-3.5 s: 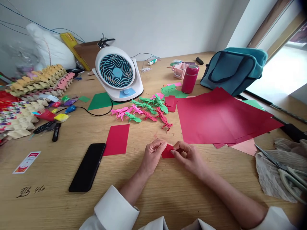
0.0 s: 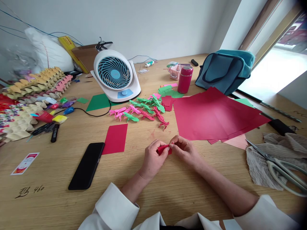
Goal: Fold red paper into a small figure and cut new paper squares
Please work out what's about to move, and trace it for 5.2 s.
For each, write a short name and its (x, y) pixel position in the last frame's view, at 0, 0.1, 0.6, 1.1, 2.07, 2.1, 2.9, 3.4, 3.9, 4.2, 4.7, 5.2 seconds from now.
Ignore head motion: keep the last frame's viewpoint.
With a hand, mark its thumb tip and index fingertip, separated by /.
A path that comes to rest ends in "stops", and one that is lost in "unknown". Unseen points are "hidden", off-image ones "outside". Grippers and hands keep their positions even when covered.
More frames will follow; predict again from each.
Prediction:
small folded red paper: (165, 149) (165, 149) (166, 149) (166, 149) (168, 149) (168, 149) (169, 153) (170, 158) (171, 151) (171, 152) (171, 154) (171, 151)
left hand: (167, 147)/(167, 150) (168, 147)/(167, 150) (168, 147)/(167, 150) (169, 146)/(167, 148) (166, 145)/(166, 142) (165, 145)/(167, 141) (168, 148)/(168, 148) (169, 151)/(168, 151) (163, 146)/(164, 146) (165, 147)/(166, 147) (168, 151)/(165, 151) (164, 147)/(164, 149)
right hand: (170, 144)/(172, 147) (171, 143)/(172, 148) (172, 141)/(173, 147) (170, 144)/(170, 144) (169, 146)/(168, 147) (169, 146)/(168, 147) (167, 148)/(167, 149) (166, 150)/(166, 151) (171, 144)/(170, 144) (170, 144)/(170, 145) (170, 147)/(168, 148) (171, 147)/(169, 148)

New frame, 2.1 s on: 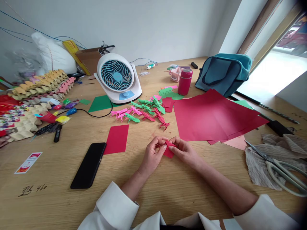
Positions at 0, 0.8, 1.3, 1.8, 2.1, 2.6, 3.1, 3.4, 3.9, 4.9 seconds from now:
small folded red paper: (169, 149) (170, 153) (171, 157) (172, 151) (172, 152) (171, 153) (172, 151) (173, 148) (173, 148) (170, 152)
left hand: (166, 145)/(167, 141) (169, 148)/(169, 148) (169, 151)/(169, 151) (164, 146)/(165, 146) (166, 147)/(167, 147) (169, 150)/(166, 151) (165, 147)/(165, 149) (166, 146)/(166, 147) (168, 147)/(168, 146) (164, 146)/(163, 149)

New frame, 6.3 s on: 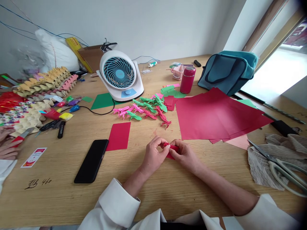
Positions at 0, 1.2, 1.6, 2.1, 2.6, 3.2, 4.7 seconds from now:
small folded red paper: (171, 150) (170, 148) (169, 142) (172, 147) (178, 160) (177, 162) (177, 159)
left hand: (167, 146)/(167, 148) (169, 143)/(165, 147) (166, 142)/(165, 141) (166, 146)/(169, 148) (173, 159)/(176, 161) (175, 171)/(177, 167) (171, 164)/(175, 165)
right hand: (168, 149)/(169, 151) (168, 148)/(170, 150) (171, 146)/(175, 149) (180, 149)/(175, 151) (184, 166)/(181, 166) (182, 168)/(181, 169) (183, 165)/(179, 167)

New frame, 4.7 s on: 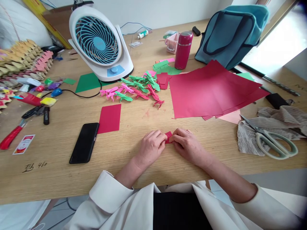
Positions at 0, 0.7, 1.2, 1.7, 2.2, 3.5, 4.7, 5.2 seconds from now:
left hand: (162, 141)/(166, 142) (165, 153)/(170, 144) (166, 155)/(170, 143) (161, 155)/(167, 145) (162, 155)/(166, 145) (165, 141)/(168, 136) (159, 139)/(162, 141) (158, 140)/(163, 141)
right hand: (174, 141)/(170, 144) (183, 148)/(173, 146) (179, 150)/(172, 147) (181, 151)/(175, 150) (180, 149)/(174, 149) (173, 143)/(167, 140) (170, 138)/(167, 139) (170, 137)/(165, 139)

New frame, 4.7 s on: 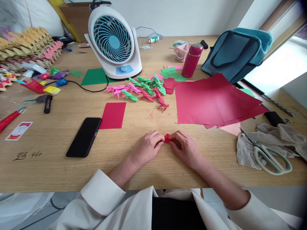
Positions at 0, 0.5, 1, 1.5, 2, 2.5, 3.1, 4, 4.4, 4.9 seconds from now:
left hand: (162, 142)/(164, 144) (160, 142)/(165, 144) (158, 149)/(166, 143) (157, 152)/(165, 144) (156, 151)/(164, 144) (156, 153)/(162, 144) (166, 150)/(169, 136) (163, 146)/(168, 137) (160, 137)/(165, 135) (158, 134)/(165, 134)
right hand: (172, 141)/(170, 142) (172, 141)/(167, 143) (175, 148)/(166, 144) (175, 152)/(168, 147) (177, 150)/(168, 142) (172, 154)/(169, 143) (171, 155)/(169, 144) (172, 152)/(167, 143) (175, 148)/(171, 149) (178, 147)/(171, 145)

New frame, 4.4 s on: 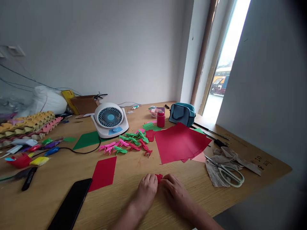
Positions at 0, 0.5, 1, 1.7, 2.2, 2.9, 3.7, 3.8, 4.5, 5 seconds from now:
small folded red paper: (159, 178) (156, 177) (150, 162) (148, 164) (147, 164) (147, 166) (146, 165) stops
left hand: (152, 182)/(156, 179) (149, 180)/(155, 178) (152, 164)/(152, 163) (148, 165)/(148, 166) (145, 163)/(144, 167) (148, 165)/(148, 166) (147, 167)/(146, 161) stops
right hand: (165, 187)/(161, 190) (166, 186)/(161, 186) (150, 163)/(151, 163) (149, 162)/(152, 165) (147, 166)/(150, 169) (153, 164)/(152, 167) (151, 165)/(151, 165) (151, 165)/(150, 165) (150, 165)/(151, 165) (148, 166)/(149, 169)

